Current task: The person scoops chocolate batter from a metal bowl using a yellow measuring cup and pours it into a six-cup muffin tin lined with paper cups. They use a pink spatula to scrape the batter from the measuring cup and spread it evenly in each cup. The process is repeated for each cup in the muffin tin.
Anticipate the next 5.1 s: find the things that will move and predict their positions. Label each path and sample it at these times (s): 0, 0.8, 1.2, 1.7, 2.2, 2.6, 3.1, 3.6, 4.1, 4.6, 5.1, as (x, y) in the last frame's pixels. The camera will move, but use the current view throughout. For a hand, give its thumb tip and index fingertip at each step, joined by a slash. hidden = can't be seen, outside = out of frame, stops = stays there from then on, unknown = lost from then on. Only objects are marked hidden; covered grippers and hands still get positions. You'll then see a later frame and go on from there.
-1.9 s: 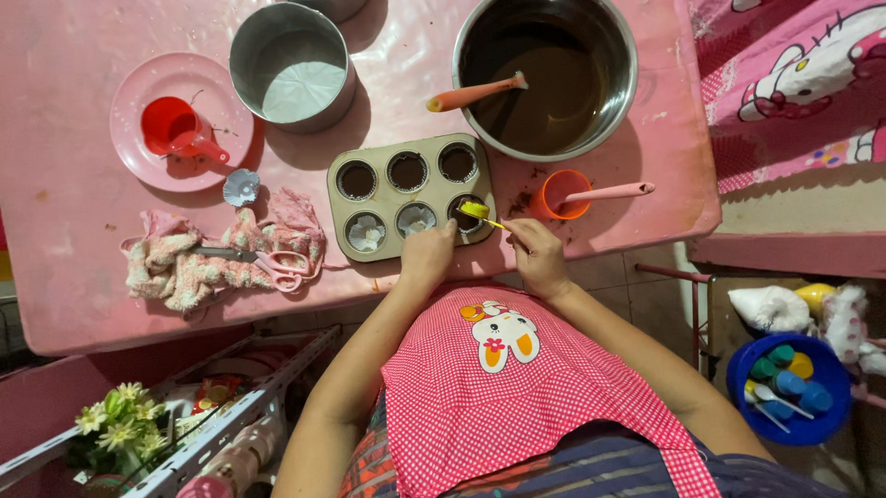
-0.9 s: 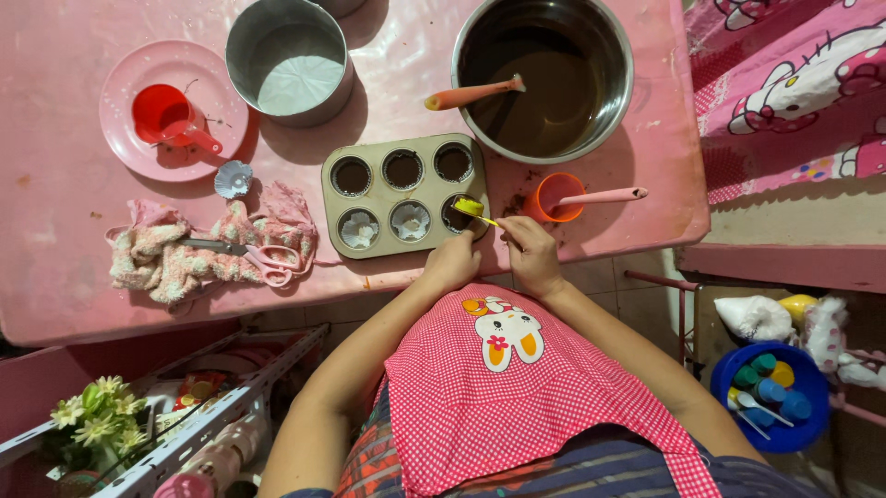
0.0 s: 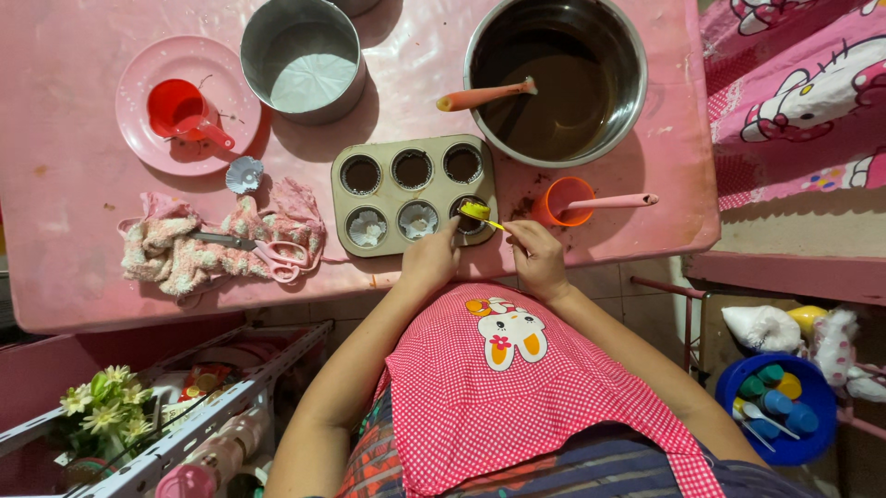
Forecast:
left hand: (456, 249)/(456, 221) (445, 257)/(452, 228) (442, 259)/(449, 231) (440, 260)/(448, 233) (438, 262)/(445, 236) stops

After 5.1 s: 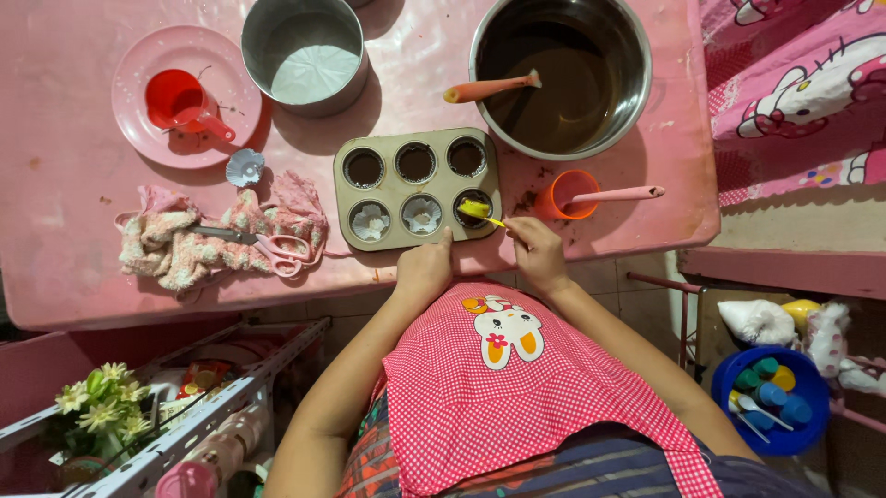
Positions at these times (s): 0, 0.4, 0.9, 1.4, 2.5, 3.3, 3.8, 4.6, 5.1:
yellow measuring cup: (480, 212) (492, 213) (496, 192) (629, 81) (601, 52) (596, 58) (564, 49) (528, 94) (557, 74)
pink spatula with orange-tipped handle: (503, 86) (503, 86) (503, 86) (520, 79) (520, 113) (510, 86) (517, 115) (473, 104) (493, 108)
left hand: (441, 255)/(447, 233) (425, 223)/(429, 209) (409, 175)/(411, 161) (498, 103)/(478, 82) (493, 135)/(486, 138) (500, 97)/(489, 102) (498, 136)/(483, 143) (465, 136)/(454, 145) (475, 150)/(464, 136)
right hand: (513, 232)/(502, 222) (515, 232)/(513, 219) (518, 223)/(518, 211) (666, 110)/(667, 78) (635, 64)/(620, 43) (623, 71)/(609, 52) (597, 55)/(578, 39) (559, 88)/(549, 83) (592, 80)/(586, 66)

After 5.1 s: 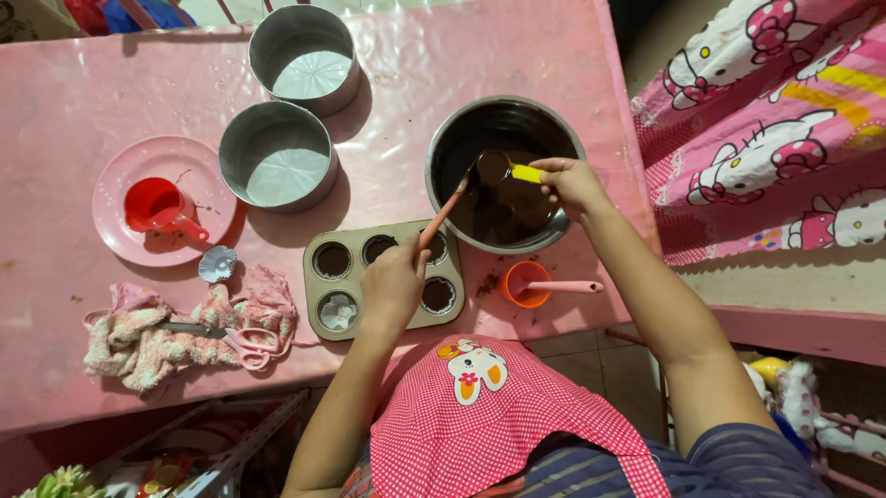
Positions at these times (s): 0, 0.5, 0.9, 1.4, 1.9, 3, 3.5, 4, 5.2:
yellow measuring cup: (508, 170) (529, 159) (529, 156) (514, 157) (525, 148) (508, 163) (509, 163) (530, 167) (546, 155)
pink spatula with orange-tipped handle: (447, 209) (450, 218) (450, 224) (466, 218) (460, 220) (463, 220) (466, 216) (463, 206) (472, 216)
left hand: (428, 253)/(419, 238) (422, 272)/(415, 249) (420, 280)/(413, 257) (436, 271)/(429, 248) (426, 276)/(419, 254) (442, 259)/(436, 240) (444, 255)/(439, 238) (440, 244)/(440, 231) (439, 272)/(437, 249)
right hand: (539, 175)/(533, 163) (558, 168)/(554, 155) (559, 166)/(554, 152) (544, 168)/(539, 155) (554, 160)/(549, 146) (539, 171)/(533, 157) (540, 171)/(534, 158) (561, 177)/(556, 163) (574, 169)/(570, 154)

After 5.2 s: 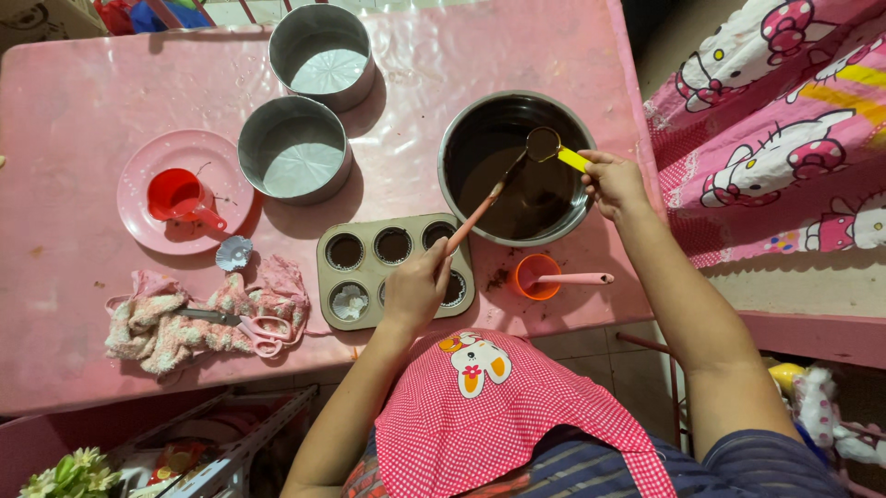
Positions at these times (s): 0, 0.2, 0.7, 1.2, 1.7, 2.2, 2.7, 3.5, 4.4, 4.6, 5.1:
yellow measuring cup: (556, 151) (557, 150) (541, 149) (531, 161) (547, 169) (536, 169) (503, 208) (428, 290) (420, 292) (415, 292) (403, 298)
pink spatula with orange-tipped handle: (482, 209) (482, 209) (492, 211) (475, 198) (484, 209) (517, 214) stops
left hand: (449, 262)/(447, 239) (449, 261)/(447, 239) (459, 259)/(457, 238) (456, 240)/(449, 222) (491, 246)/(475, 218) (492, 271)/(485, 250) (373, 281)/(366, 264) (352, 325)/(352, 309) (359, 357)/(367, 326) stops
right hand: (584, 165)/(581, 151) (584, 164)/(581, 150) (569, 162)/(565, 148) (559, 172)/(554, 158) (576, 177)/(570, 162) (567, 176)/(558, 159) (544, 213)/(531, 195) (454, 307)/(453, 288) (445, 313)/(441, 295) (440, 314)/(435, 297) (430, 322)/(418, 309)

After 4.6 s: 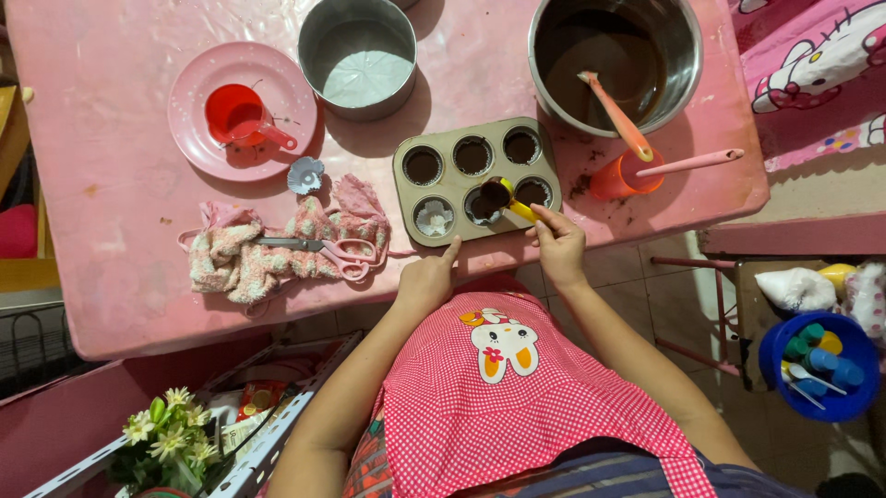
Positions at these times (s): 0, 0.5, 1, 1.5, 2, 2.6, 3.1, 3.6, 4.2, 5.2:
left hand: (456, 272)/(457, 243) (453, 273)/(457, 243) (462, 270)/(459, 240) (486, 248)/(486, 233) (490, 256)/(483, 232) (467, 233)/(472, 225) (510, 251)/(497, 232) (515, 247)/(497, 234) (490, 249)/(479, 221) (461, 253)/(438, 220)
right hand: (536, 221)/(532, 203) (529, 229)/(521, 215) (529, 235)/(515, 225) (535, 233)/(520, 223) (535, 231)/(521, 222) (537, 231)/(520, 220) (533, 226)/(519, 216) (534, 226)/(519, 214) (532, 230)/(517, 220) (533, 232)/(517, 223)

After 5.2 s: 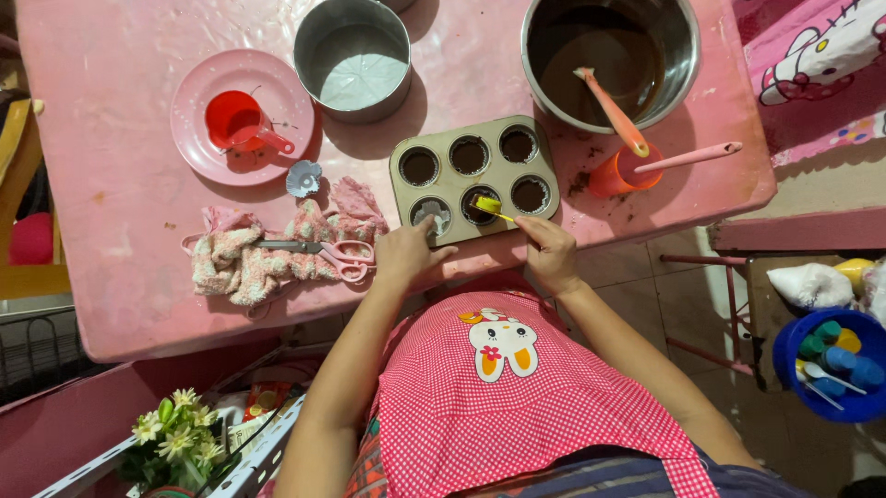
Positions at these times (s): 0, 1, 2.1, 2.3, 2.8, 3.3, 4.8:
yellow measuring cup: (491, 208) (490, 205) (492, 209) (491, 209) (491, 210) (489, 208) (590, 114)
left hand: (455, 252)/(433, 220) (454, 250)/(441, 220) (446, 259)/(459, 235) (446, 260)/(458, 235) (448, 262)/(457, 237) (449, 259)/(458, 237) (535, 197)/(534, 188)
right hand: (528, 230)/(511, 221) (526, 226)/(510, 217) (528, 228)/(509, 220) (527, 229)/(509, 221) (526, 229)/(508, 222) (524, 228)/(507, 220) (621, 140)/(622, 131)

